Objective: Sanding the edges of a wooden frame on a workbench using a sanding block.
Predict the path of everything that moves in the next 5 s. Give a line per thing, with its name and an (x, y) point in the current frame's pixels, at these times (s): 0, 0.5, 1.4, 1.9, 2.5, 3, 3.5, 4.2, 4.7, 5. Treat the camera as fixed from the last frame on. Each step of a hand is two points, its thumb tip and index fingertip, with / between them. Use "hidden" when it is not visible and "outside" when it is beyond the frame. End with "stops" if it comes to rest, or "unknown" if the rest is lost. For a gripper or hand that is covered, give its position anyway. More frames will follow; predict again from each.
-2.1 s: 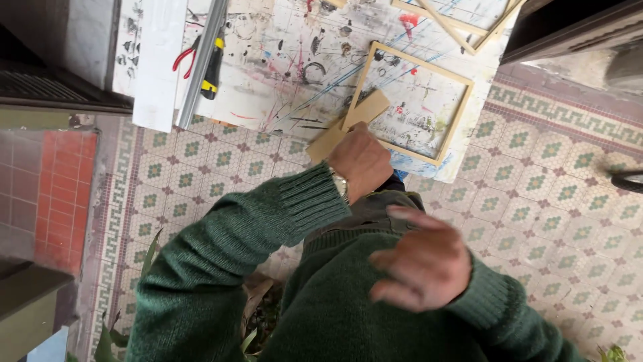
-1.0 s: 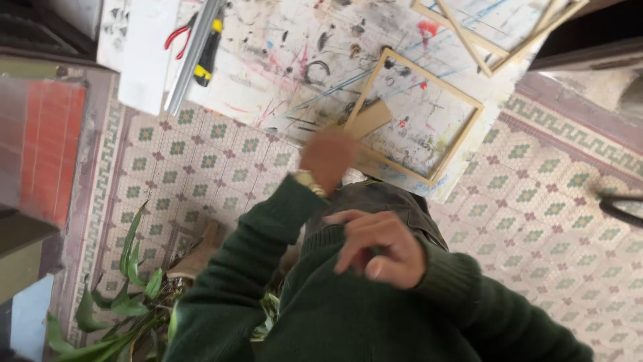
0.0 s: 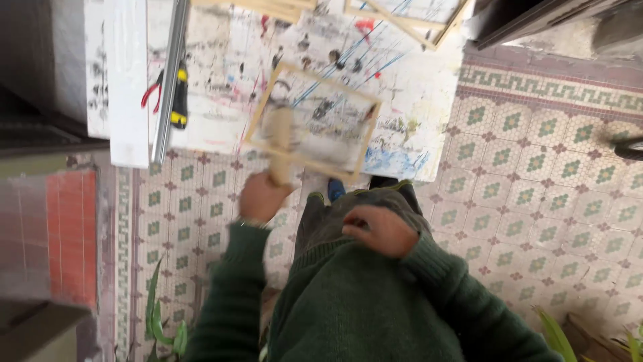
light wooden rectangular frame: (313, 121) (340, 102) (348, 108) (404, 128) (407, 124) (412, 117) (410, 115) stops
tan sanding block: (280, 151) (288, 198) (468, 226) (477, 216) (450, 161) (459, 150) (474, 120) (461, 96) (463, 101) (458, 107)
left hand: (293, 189)/(280, 190) (265, 225)/(255, 209) (348, 155)/(356, 148) (394, 178)/(400, 172) (393, 173)/(396, 168) (409, 175)/(420, 115) (404, 177)/(415, 120) (406, 174)/(414, 121) (413, 172)/(416, 116) (407, 174)/(415, 120)
right hand: (348, 230)/(348, 221) (360, 203)/(366, 175) (461, 245)/(485, 213) (470, 224)/(486, 200) (447, 169)/(455, 149) (459, 154)/(462, 137) (473, 129)/(477, 115) (466, 106)/(465, 92) (468, 107)/(468, 92) (465, 109)/(463, 98)

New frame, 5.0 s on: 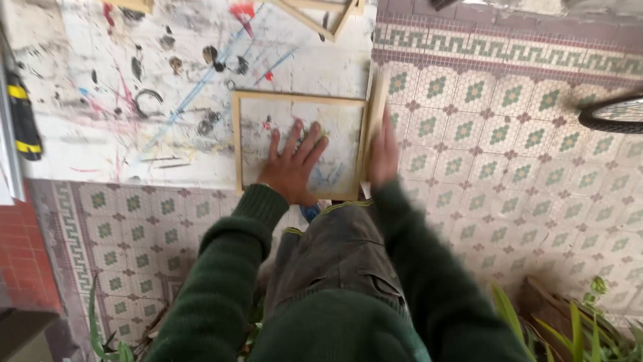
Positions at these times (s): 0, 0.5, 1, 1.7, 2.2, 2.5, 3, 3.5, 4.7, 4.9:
tan sanding block: (375, 123) (379, 119) (378, 131) (378, 134) (383, 117) (370, 164) (378, 120) (384, 113) (373, 139) (377, 151)
left hand: (320, 206)/(324, 141) (322, 212)/(326, 142) (320, 212)/(328, 142) (322, 211)/(329, 142) (322, 210)/(328, 140) (324, 206)/(327, 137) (327, 206)/(328, 136) (323, 208)/(328, 137) (325, 203)/(328, 133) (322, 200)/(329, 129)
right hand: (383, 125)/(386, 105) (383, 133)/(390, 110) (383, 149)/(390, 123) (378, 152)/(385, 129) (383, 136)/(392, 113) (379, 159)/(382, 135) (384, 136)/(392, 111) (387, 123)/(394, 98) (377, 150)/(386, 127) (381, 152)/(388, 128)

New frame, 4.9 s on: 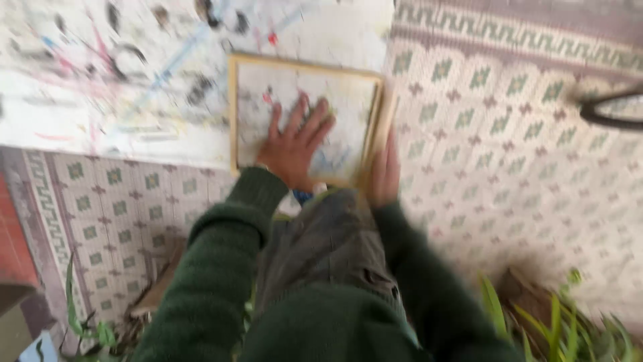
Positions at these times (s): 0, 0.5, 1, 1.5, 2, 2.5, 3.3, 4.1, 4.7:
tan sanding block: (380, 141) (364, 185) (366, 189) (376, 140) (388, 110) (387, 105) (389, 100) (388, 100) (376, 159)
right hand: (385, 142)/(392, 116) (376, 175)/(383, 149) (376, 180)/(380, 156) (381, 152)/(389, 126) (390, 128)/(397, 101) (390, 126)/(395, 101) (393, 110)/(399, 83) (390, 121)/(399, 96) (381, 151)/(389, 126)

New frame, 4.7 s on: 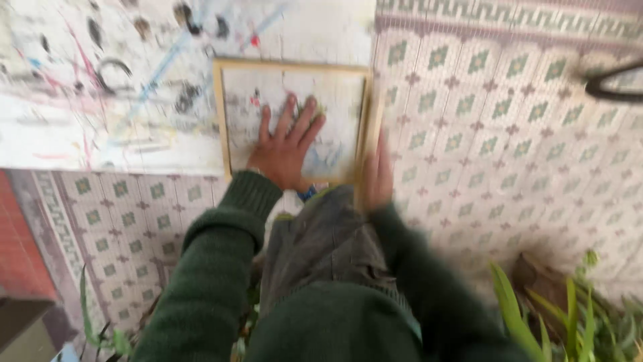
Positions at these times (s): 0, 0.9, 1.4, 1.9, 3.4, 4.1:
light wooden rectangular frame: (291, 122) (294, 116) (290, 109) (290, 114) (289, 106) (290, 112)
tan sanding block: (370, 151) (366, 161) (361, 179) (368, 171) (377, 92) (365, 148)
left hand: (318, 187)/(318, 111) (311, 184)/(321, 106) (303, 181)/(318, 100) (305, 183)/(319, 104) (301, 179)/(319, 100) (299, 182)/(317, 106)
right hand: (374, 142)/(382, 117) (369, 149)/(378, 121) (363, 171)/(371, 150) (367, 171)/(373, 146) (366, 127)/(373, 99) (359, 164)/(362, 139)

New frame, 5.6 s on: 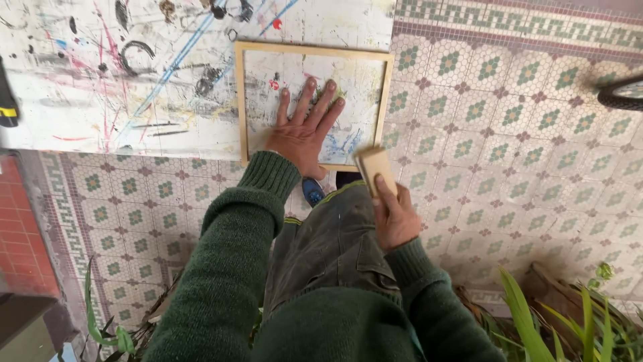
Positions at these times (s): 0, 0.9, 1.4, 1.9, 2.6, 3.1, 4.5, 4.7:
light wooden rectangular frame: (312, 108) (310, 114) (313, 116) (309, 111) (310, 107) (311, 104) (299, 108) (293, 99)
tan sanding block: (381, 188) (379, 181) (384, 152) (397, 75) (377, 166) (383, 142) (333, 64) (369, 30)
left hand: (319, 177)/(340, 100) (323, 181)/(337, 102) (327, 184)/(337, 105) (326, 180)/(337, 103) (328, 181)/(335, 99) (329, 178)/(336, 99) (298, 56)/(294, 43) (296, 56)/(292, 42)
right hand: (379, 193)/(383, 171) (385, 164)/(393, 140) (398, 138)/(392, 119) (409, 99)/(401, 81) (389, 154)/(391, 128) (386, 136)/(396, 112) (340, 87)/(343, 58) (364, 73)/(371, 42)

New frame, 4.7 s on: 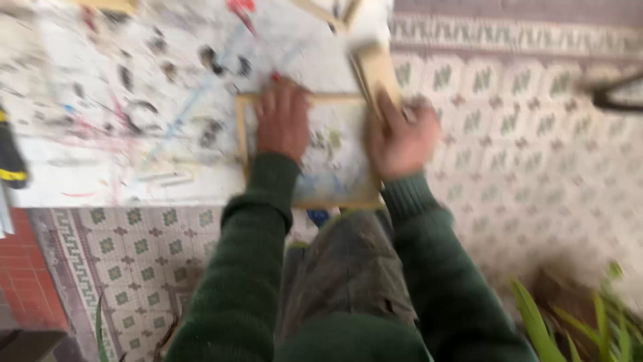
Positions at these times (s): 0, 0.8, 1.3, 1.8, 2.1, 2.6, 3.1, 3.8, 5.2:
tan sanding block: (381, 90) (367, 93) (372, 126) (381, 83) (395, 116) (359, 91) (368, 124) (362, 116) (346, 107)
left hand: (310, 112)/(306, 100) (311, 104)/(306, 96) (309, 103)/(303, 95) (308, 107)/(304, 98) (309, 104)/(303, 95) (309, 104)/(304, 95) (308, 103)/(302, 94) (309, 103)/(302, 92) (307, 98)/(301, 87)
right hand: (377, 128)/(383, 101) (366, 119)/(373, 95) (367, 144)/(374, 126) (377, 121)/(384, 96) (383, 137)/(391, 110) (361, 123)/(365, 95) (365, 144)/(372, 124) (359, 136)/(366, 114) (354, 126)/(357, 104)

